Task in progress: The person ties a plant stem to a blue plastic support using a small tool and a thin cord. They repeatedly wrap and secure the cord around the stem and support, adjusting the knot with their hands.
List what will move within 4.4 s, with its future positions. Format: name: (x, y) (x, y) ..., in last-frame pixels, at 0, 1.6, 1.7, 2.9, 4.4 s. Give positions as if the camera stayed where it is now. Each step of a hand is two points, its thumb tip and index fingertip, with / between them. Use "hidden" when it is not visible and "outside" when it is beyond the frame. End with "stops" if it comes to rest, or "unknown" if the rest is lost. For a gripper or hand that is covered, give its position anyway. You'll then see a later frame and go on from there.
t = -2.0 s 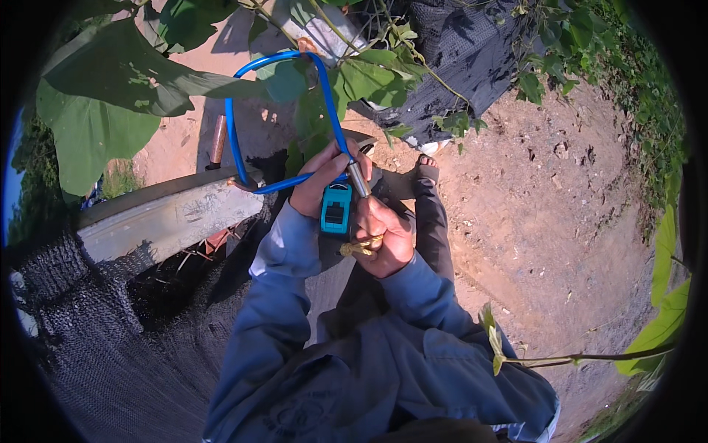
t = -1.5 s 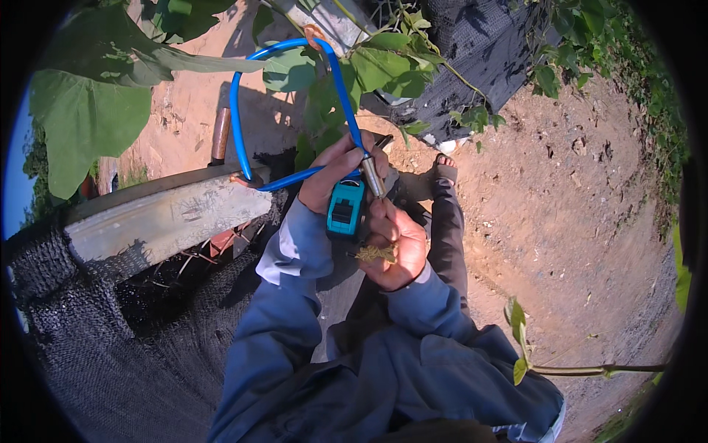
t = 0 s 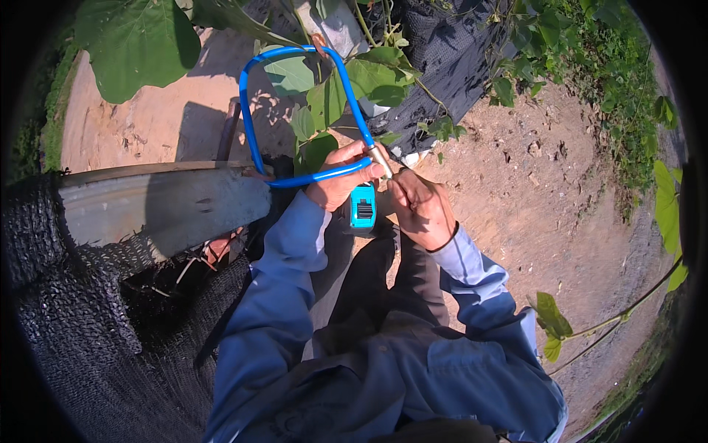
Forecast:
blue cable lock: (355, 109) (348, 98) (349, 96) (347, 81) (355, 79)
left hand: (385, 170)/(385, 159) (355, 193)/(356, 168) (355, 181)/(361, 155) (371, 155)/(374, 151) (367, 157)/(370, 146)
right hand: (394, 191)/(401, 191) (413, 181)/(422, 180) (411, 185)/(419, 185) (398, 184)/(405, 187) (404, 167)/(378, 176)

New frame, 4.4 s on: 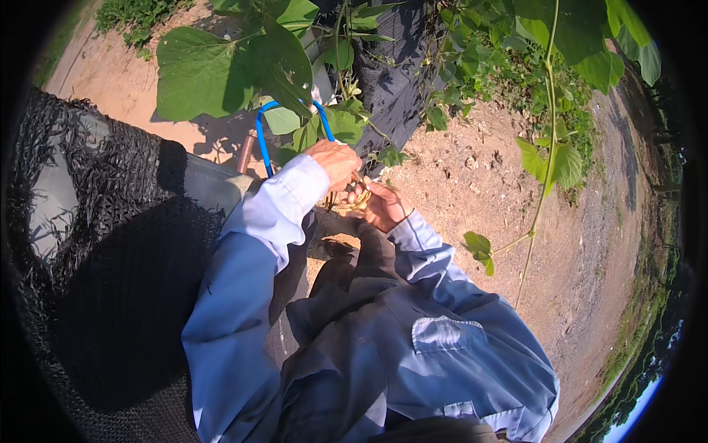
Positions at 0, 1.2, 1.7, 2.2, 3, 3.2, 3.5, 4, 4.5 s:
blue cable lock: (326, 125) (301, 138) (297, 139) (311, 136) (321, 150) (321, 150) (316, 145) (322, 144) (326, 143)
key on a yellowish cord: (356, 197) hidden hidden (362, 225) (334, 202) stops
teal tape measure: hidden hidden hidden hidden (350, 245) (368, 247) (389, 210) (340, 151) (336, 144)
left hand: (342, 177)/(342, 170) (321, 191)/(322, 179) (318, 190)/(319, 182) (323, 187)/(329, 180) (320, 208)/(324, 208) (333, 225)/(338, 219) (322, 195)/(306, 183) (281, 194)/(293, 182) (285, 197)/(299, 190)
right hand: (369, 178)/(352, 187) (339, 201)/(330, 207) (341, 200)/(329, 204) (350, 194)/(343, 203) (363, 234)/(358, 214) (380, 234)/(357, 224) (396, 184)/(381, 185) (332, 134)/(323, 136) (323, 125)/(323, 125)

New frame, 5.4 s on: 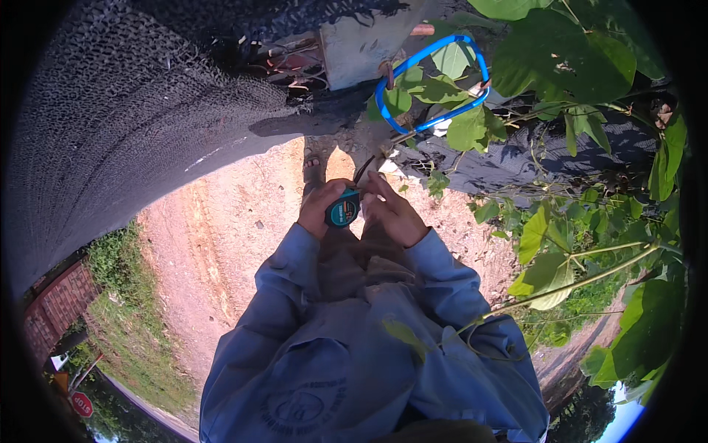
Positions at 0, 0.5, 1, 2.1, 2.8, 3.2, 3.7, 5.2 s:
blue cable lock: (448, 115) (467, 91) (453, 109) (484, 128) (473, 115) (475, 115) (474, 112) (469, 111)
key on a yellowish cord: (385, 151) (385, 151) (385, 151) (385, 151) (439, 189) (433, 184) hidden (436, 168)
teal tape measure: (342, 208) hidden hidden (327, 203) stops
left hand: (341, 186)/(352, 183) (334, 193)/(325, 191) (365, 136)/(371, 116) (393, 111)/(409, 119) (432, 160)/(438, 144) (435, 154)/(438, 148) (481, 150)/(446, 152) (470, 148)/(450, 144)
right hand: (372, 196)/(374, 177) (396, 119)/(410, 97) (476, 114)/(476, 92) (462, 63)/(458, 36) (449, 172)/(453, 145) (447, 166)/(454, 143) (441, 174)/(464, 137) (445, 182)/(448, 187)

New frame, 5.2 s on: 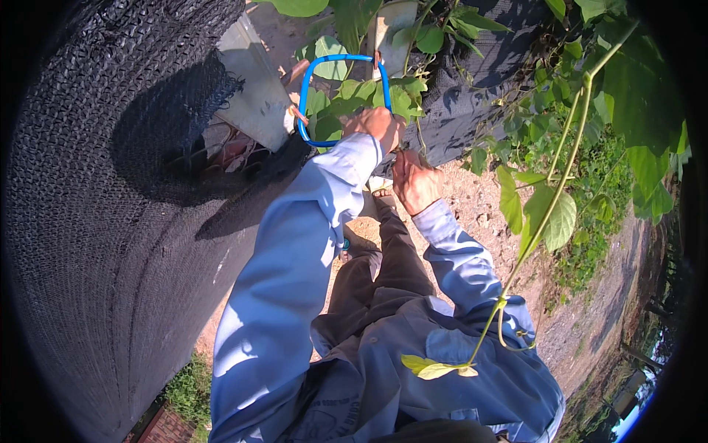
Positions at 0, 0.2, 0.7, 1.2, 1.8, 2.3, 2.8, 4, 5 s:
key on a yellowish cord: (393, 155) (395, 156) (393, 167) (398, 212) (376, 212) (366, 214) (366, 217) (393, 160) (384, 204)
left hand: (401, 121)/(387, 129) (398, 121)/(386, 130) (398, 125)/(382, 135) (396, 127)/(379, 140) (386, 127)/(367, 136) (383, 132)/(364, 139) (382, 133)/(364, 141) (394, 113)/(376, 130) (382, 119)/(373, 139)
right hand: (399, 159)/(405, 162) (397, 161)/(401, 161) (404, 164)/(393, 171) (404, 163)/(392, 166) (390, 162)/(389, 168) (385, 170)/(382, 173) (386, 169)/(380, 172) (391, 159)/(395, 171) (399, 159)/(392, 163)

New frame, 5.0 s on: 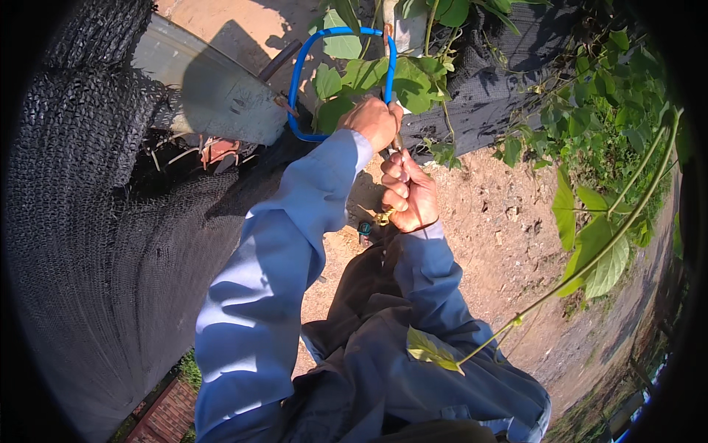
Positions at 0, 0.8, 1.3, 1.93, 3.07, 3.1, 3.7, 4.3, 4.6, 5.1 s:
blue cable lock: (391, 78) (393, 85) (388, 79) (382, 76) (352, 47) (353, 46) (356, 45) (354, 48) (370, 45) (369, 54)
key on a yellowish cord: (387, 210) (391, 176) (404, 198) (422, 188) (395, 188) (370, 174) (360, 154) (351, 164) (359, 160) (382, 180)
left hand: (394, 105)/(384, 128) (374, 119)/(368, 113) (392, 162)/(403, 171) (398, 163)/(408, 175) (371, 166)/(379, 175) (367, 168)/(369, 175) (365, 164)/(360, 168) (361, 173)/(352, 177) (365, 168)/(360, 172) (370, 160)/(384, 163)
right hand: (411, 154)/(401, 160) (401, 97)/(375, 101) (375, 93)/(363, 107) (338, 124)/(351, 133) (369, 131)/(358, 133) (369, 131)/(358, 132) (380, 142)/(358, 133) (379, 142)/(362, 138) (382, 142)/(370, 137) (376, 143)/(365, 139)

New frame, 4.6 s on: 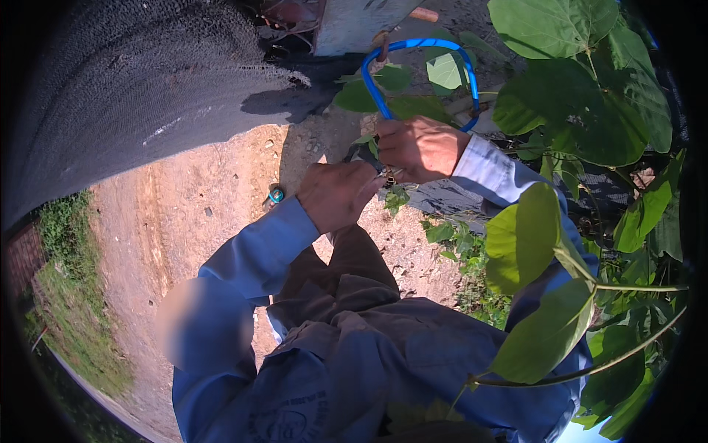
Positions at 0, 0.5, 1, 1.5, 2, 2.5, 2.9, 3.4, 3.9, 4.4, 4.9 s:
blue cable lock: (475, 106) (471, 114) (453, 136) (453, 135) (449, 140) (447, 141) (435, 147) (450, 128) (463, 138) (444, 132) (451, 131)
key on a yellowish cord: (385, 177) (388, 208) (385, 187) (363, 188) (399, 193) (406, 193) (370, 182) (358, 206) (396, 191) (386, 186) (394, 183)
left hand: (384, 187)/(372, 184) (392, 183)/(397, 194) (378, 197)/(383, 190) (411, 134)/(429, 133) (437, 138)/(443, 154) (429, 146)/(418, 169) (471, 130)/(456, 139) (459, 119)/(449, 134) (396, 148)/(429, 172) (381, 161)/(391, 159) (383, 155)/(388, 152)
right hand: (403, 173)/(399, 161) (400, 171)/(397, 160) (420, 191)/(424, 176) (376, 180)/(370, 179) (392, 194)/(389, 202) (394, 198)/(398, 202) (407, 201)/(395, 185) (377, 194)/(374, 186) (379, 188)/(379, 193) (375, 191)/(384, 190) (378, 182)/(381, 190)

